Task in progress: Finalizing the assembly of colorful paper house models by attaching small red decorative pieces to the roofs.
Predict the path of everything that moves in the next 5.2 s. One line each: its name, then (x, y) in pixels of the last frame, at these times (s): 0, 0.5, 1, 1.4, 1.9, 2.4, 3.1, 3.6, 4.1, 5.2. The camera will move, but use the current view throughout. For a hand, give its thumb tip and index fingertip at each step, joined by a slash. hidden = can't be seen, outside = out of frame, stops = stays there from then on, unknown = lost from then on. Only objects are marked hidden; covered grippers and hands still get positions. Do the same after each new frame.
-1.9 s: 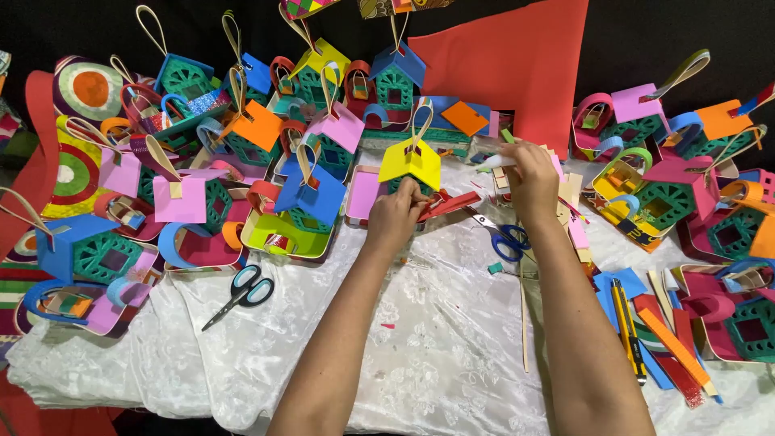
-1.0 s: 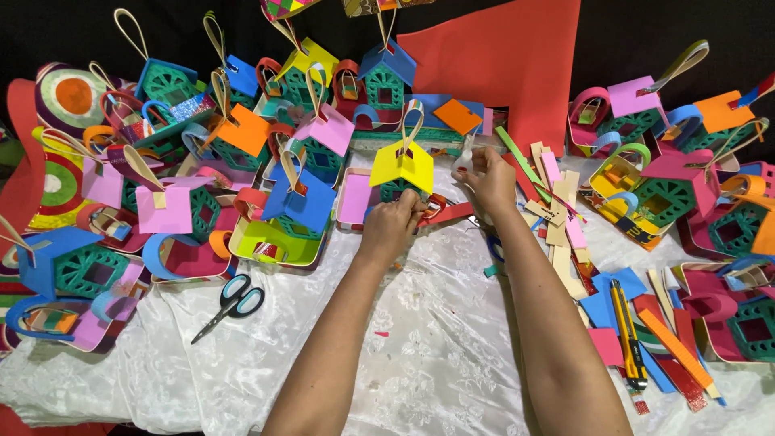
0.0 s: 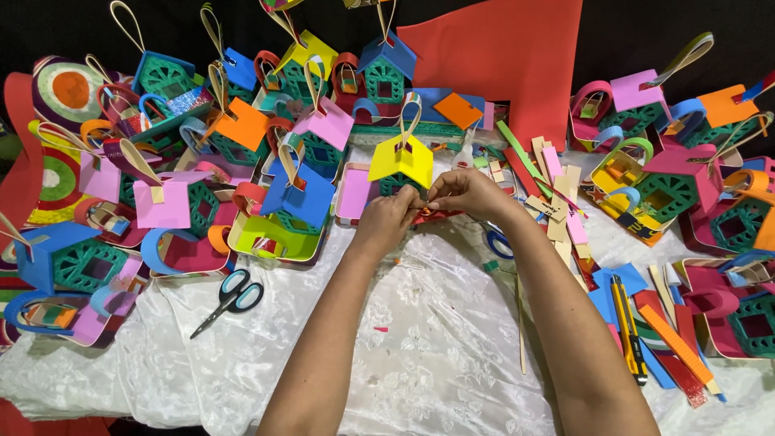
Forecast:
red foam strip with miniature swing: (432, 214) (429, 217) (423, 218) (421, 218) (418, 218) stops
left hand: (414, 213)/(413, 206) (414, 220)/(415, 207) (413, 215)/(412, 204) (414, 215)/(412, 203) (412, 215)/(411, 204) (414, 223)/(414, 205) (414, 228)/(416, 205) stops

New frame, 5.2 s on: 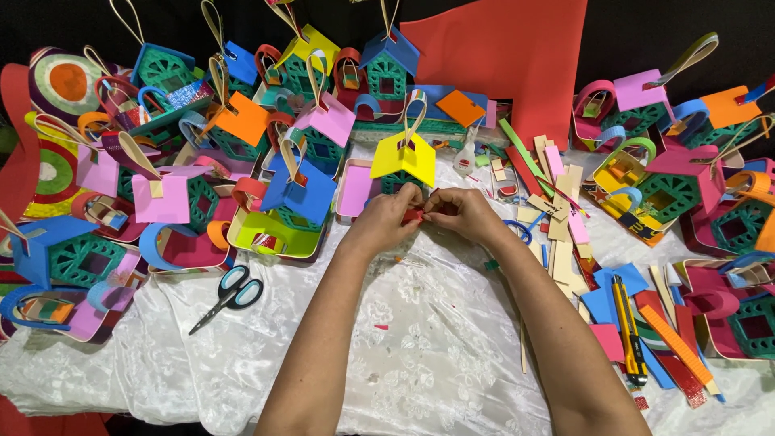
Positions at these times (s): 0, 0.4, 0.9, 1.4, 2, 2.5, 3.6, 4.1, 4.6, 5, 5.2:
red foam strip with miniature swing: (415, 214) (417, 215) (429, 213) (443, 206) (436, 190) (434, 192) (430, 187) (430, 185) (439, 176) (445, 187) (444, 198)
left hand: (415, 228)/(416, 204) (415, 229)/(417, 204) (417, 228)/(424, 198) (416, 218)/(435, 192) (414, 193)/(424, 176) (422, 209)/(425, 163) (418, 193)/(429, 173) (418, 190)/(424, 164) (411, 192)/(418, 161) (427, 203)/(433, 172) (431, 216)/(432, 183)
right hand: (428, 219)/(423, 212) (429, 220)/(425, 211) (444, 203)/(443, 195) (460, 208)/(458, 197) (460, 212)/(462, 196) (459, 212)/(463, 188) (438, 213)/(437, 172) (437, 206)/(439, 167) (450, 197)/(453, 161) (453, 200)/(452, 172) (456, 213)/(451, 195)

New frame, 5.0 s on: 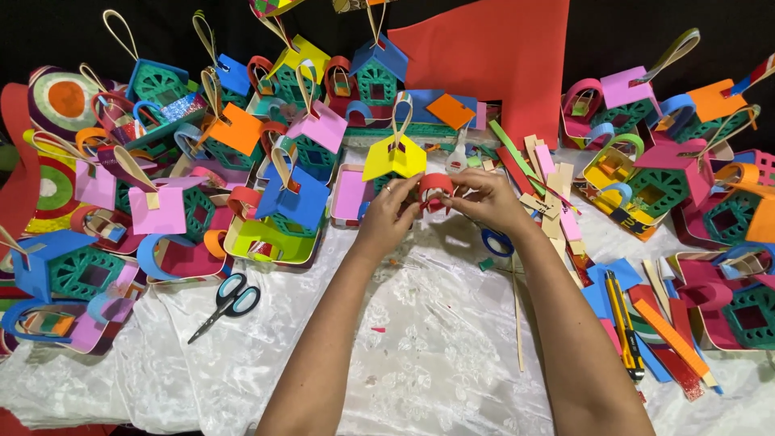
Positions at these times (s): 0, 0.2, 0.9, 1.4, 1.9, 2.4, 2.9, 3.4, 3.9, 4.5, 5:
red foam strip with miniature swing: (436, 189) (435, 200) (437, 206) stops
left hand: (419, 205)/(423, 175) (423, 218)/(423, 186) (428, 225)/(434, 192) (432, 224)/(433, 191) (427, 211)/(432, 185) (421, 227)/(429, 189) (431, 239)/(434, 189) (428, 235)/(435, 192) (425, 234)/(432, 190) (419, 223)/(426, 195) (422, 220)/(426, 198)
right hand: (443, 201)/(442, 174) (448, 214)/(442, 196) (447, 224)/(444, 211) (438, 217)/(435, 202) (439, 223)/(439, 211) (443, 220)/(439, 208) (445, 227)/(442, 214) (446, 229)/(441, 212) (448, 227)/(443, 212) (457, 218)/(451, 205) (448, 230)/(444, 214)

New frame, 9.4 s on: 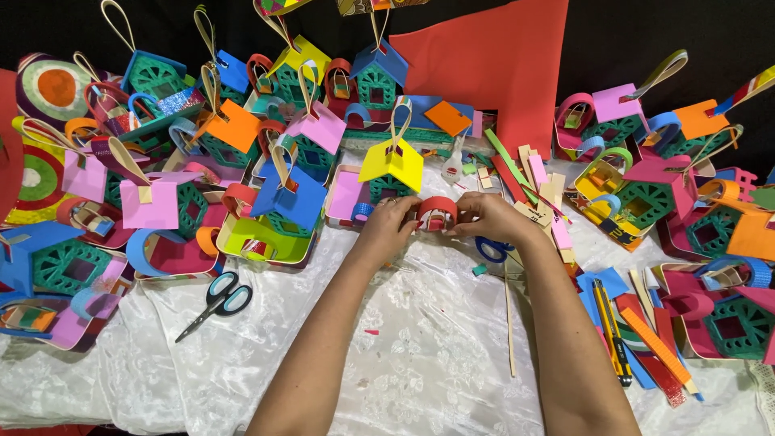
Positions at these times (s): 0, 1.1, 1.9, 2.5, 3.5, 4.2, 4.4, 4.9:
left hand: (415, 224)/(418, 202) (423, 228)/(427, 207) (429, 225)/(425, 196) (430, 214)/(426, 192) (432, 216)/(437, 195) (423, 212)/(433, 185) (423, 209)/(431, 183) (429, 209)/(420, 172)
right hand: (453, 235)/(449, 221) (450, 231)/(441, 210) (443, 229)/(432, 206) (444, 226)/(433, 204) (443, 229)/(437, 213) (435, 227)/(431, 210) (436, 227)/(432, 208) (435, 215)/(433, 193)

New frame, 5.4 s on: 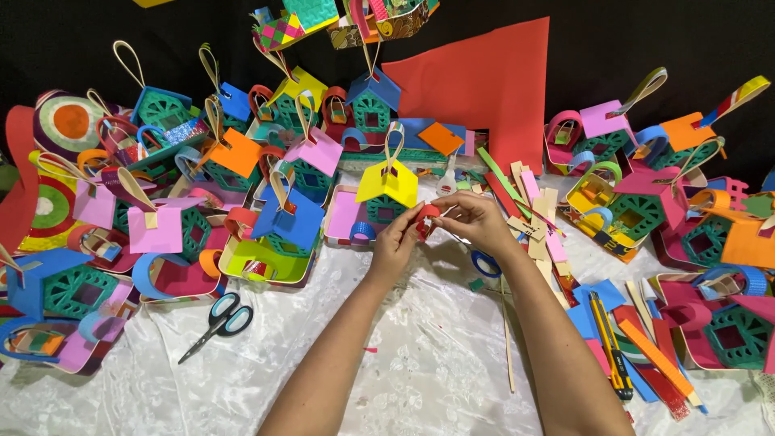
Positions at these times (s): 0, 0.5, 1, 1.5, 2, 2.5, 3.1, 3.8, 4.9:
red foam strip with miniature swing: (427, 218) (429, 218) (440, 216) (435, 228) (437, 231) (438, 229) (437, 226) (433, 222) (430, 227)
left hand: (419, 225)/(422, 203) (425, 226)/(426, 204) (426, 236)/(428, 210) (424, 249)/(425, 220) (426, 251)/(430, 221) (424, 249)/(427, 220) (422, 242)/(424, 211) (423, 247)/(424, 207) (412, 243)/(422, 209)
right hand: (435, 220)/(432, 199) (436, 220)/(434, 200) (448, 213)/(447, 194) (447, 243)/(441, 222) (443, 249)/(438, 231) (449, 252)/(442, 240) (451, 248)/(440, 228) (445, 241)/(437, 224) (445, 247)/(439, 235)

